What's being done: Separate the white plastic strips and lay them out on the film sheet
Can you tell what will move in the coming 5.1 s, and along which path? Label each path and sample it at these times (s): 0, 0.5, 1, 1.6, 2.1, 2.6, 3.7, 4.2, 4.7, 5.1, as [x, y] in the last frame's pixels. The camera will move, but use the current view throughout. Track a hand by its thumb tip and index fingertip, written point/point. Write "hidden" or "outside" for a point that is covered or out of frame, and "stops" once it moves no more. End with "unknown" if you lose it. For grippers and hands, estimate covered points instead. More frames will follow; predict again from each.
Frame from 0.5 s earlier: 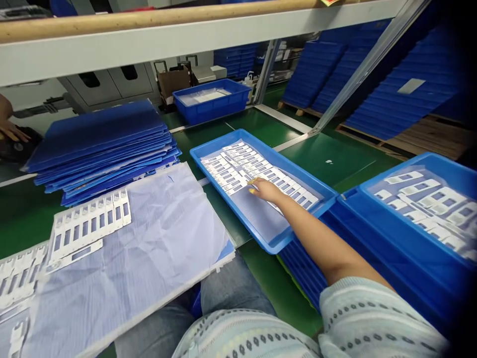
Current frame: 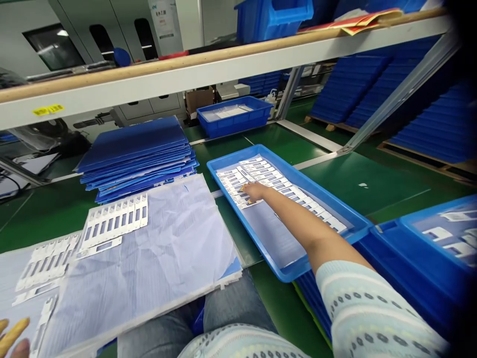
pair of white plastic strips: [244, 200] [246, 202] [250, 207] [253, 205] [254, 205] [254, 205] [254, 205] [253, 206] [252, 207] [249, 207]
pair of white plastic strips: [238, 192] [238, 192] [238, 192] [238, 192] [238, 192] [240, 194] [241, 197] [241, 199] stops
right hand: [250, 201]/[241, 193] [253, 201]/[247, 195] [259, 202]/[252, 201] [247, 198]/[248, 193] [248, 191]/[248, 187] [248, 196]/[249, 192] [247, 198]/[248, 194] unknown

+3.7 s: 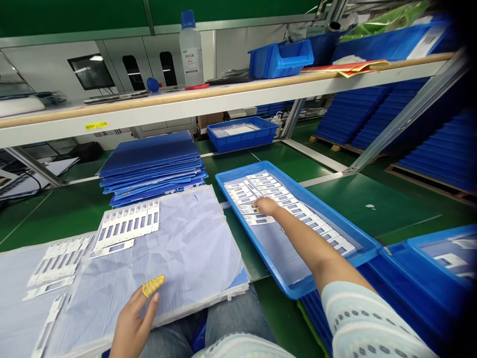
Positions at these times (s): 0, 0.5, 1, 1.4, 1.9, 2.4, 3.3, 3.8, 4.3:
pair of white plastic strips: [260, 219] [259, 219] [259, 220] [256, 220] [265, 215] [176, 234] [155, 268] [156, 271] [164, 271]
pair of white plastic strips: [249, 209] [249, 211] [250, 212] [250, 214] [258, 219] [142, 258] [107, 296] [110, 292] [111, 294]
left hand: [159, 296]/[161, 281] [160, 297]/[162, 282] [159, 298]/[162, 282] [160, 298]/[164, 284] [159, 293]/[165, 277] [178, 256]/[186, 234] [149, 273]/[151, 244] [161, 275]/[156, 245] [165, 285]/[170, 253]

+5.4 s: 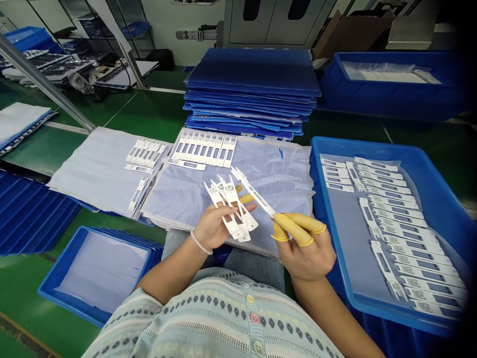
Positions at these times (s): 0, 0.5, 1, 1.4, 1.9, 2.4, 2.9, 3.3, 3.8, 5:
pair of white plastic strips: [246, 201] [246, 206] [254, 211] [262, 214] [247, 208] [235, 172] [238, 153] stops
pair of white plastic strips: [226, 210] [224, 206] [226, 208] [230, 217] [220, 213] [201, 195] [205, 203] stops
left hand: [239, 209]/[241, 188] [240, 210]/[247, 181] [245, 217]/[252, 176] [252, 227]/[268, 182] [240, 228]/[252, 183] [207, 194]/[206, 179] [208, 200]/[205, 187] [209, 201]/[206, 188] [209, 200]/[206, 188] [208, 196]/[207, 185]
right hand: [274, 223]/[276, 216] [267, 258]/[260, 255] unknown

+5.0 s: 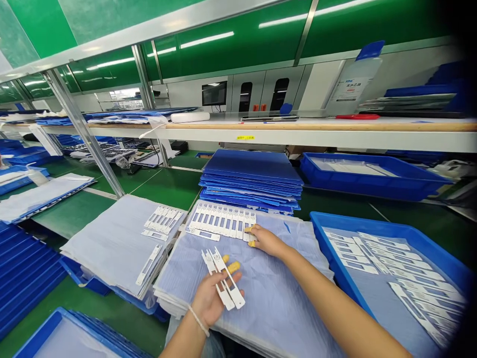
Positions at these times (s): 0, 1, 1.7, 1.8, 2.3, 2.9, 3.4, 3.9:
pair of white plastic strips: [250, 226] [260, 224] stops
pair of white plastic strips: [224, 278] [246, 259] [246, 260] [246, 259] [246, 261] [246, 243] [266, 231] [267, 231]
left hand: [227, 271]/[223, 256] [259, 270]/[259, 227] [260, 274]/[267, 231] [261, 275]/[270, 238] [261, 279]/[272, 262] [232, 252]/[233, 241] [262, 318]/[270, 297] [260, 319]/[269, 298]
right hand: [251, 243]/[244, 230] [261, 307]/[258, 322] [294, 320]/[283, 315] [290, 317]/[280, 314] [269, 317]/[249, 299] [256, 269]/[247, 257] [266, 246]/[258, 237] [264, 246]/[258, 235]

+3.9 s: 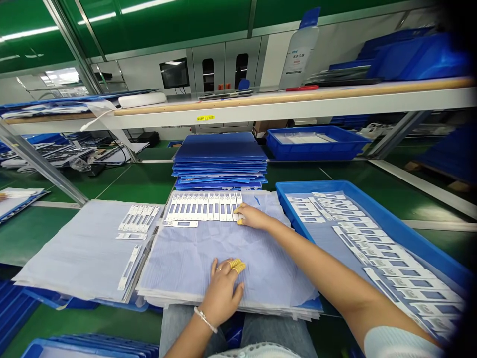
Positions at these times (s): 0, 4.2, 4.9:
pair of white plastic strips: [311, 216] [232, 254] [238, 252]
pair of white plastic strips: [305, 208] [228, 257] [213, 269]
left hand: [239, 287]/[246, 266] [221, 268]/[236, 244] [221, 276]/[230, 230]
right hand: [239, 223]/[233, 214] [253, 278]/[245, 249] [263, 299]/[252, 254]

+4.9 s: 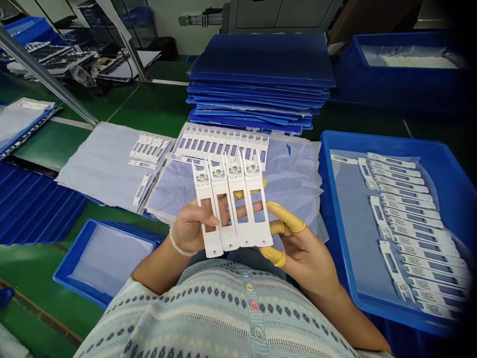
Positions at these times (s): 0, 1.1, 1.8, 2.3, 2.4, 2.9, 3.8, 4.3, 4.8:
pair of white plastic strips: [250, 201] [249, 208] [270, 159] [280, 158] [278, 158] [282, 157] [277, 156] stops
pair of white plastic strips: [216, 207] [216, 213] [218, 205] [219, 208] [220, 209] [213, 205] [225, 195] [227, 199] [229, 202]
left hand: [221, 221]/[244, 173] [221, 232]/[242, 201] [230, 206]/[231, 176] [238, 212]/[228, 208] [235, 208]/[228, 205] [198, 177]/[228, 174] [224, 195]/[240, 156] [239, 212]/[249, 168] [240, 215]/[251, 192]
right hand: [263, 246]/[265, 204] [265, 254]/[262, 232] [265, 186]/[260, 171] [270, 172]/[266, 163] [271, 172]/[267, 163] [270, 173]/[267, 161] [246, 231]/[247, 189] [250, 235]/[247, 200] [243, 243]/[228, 231]

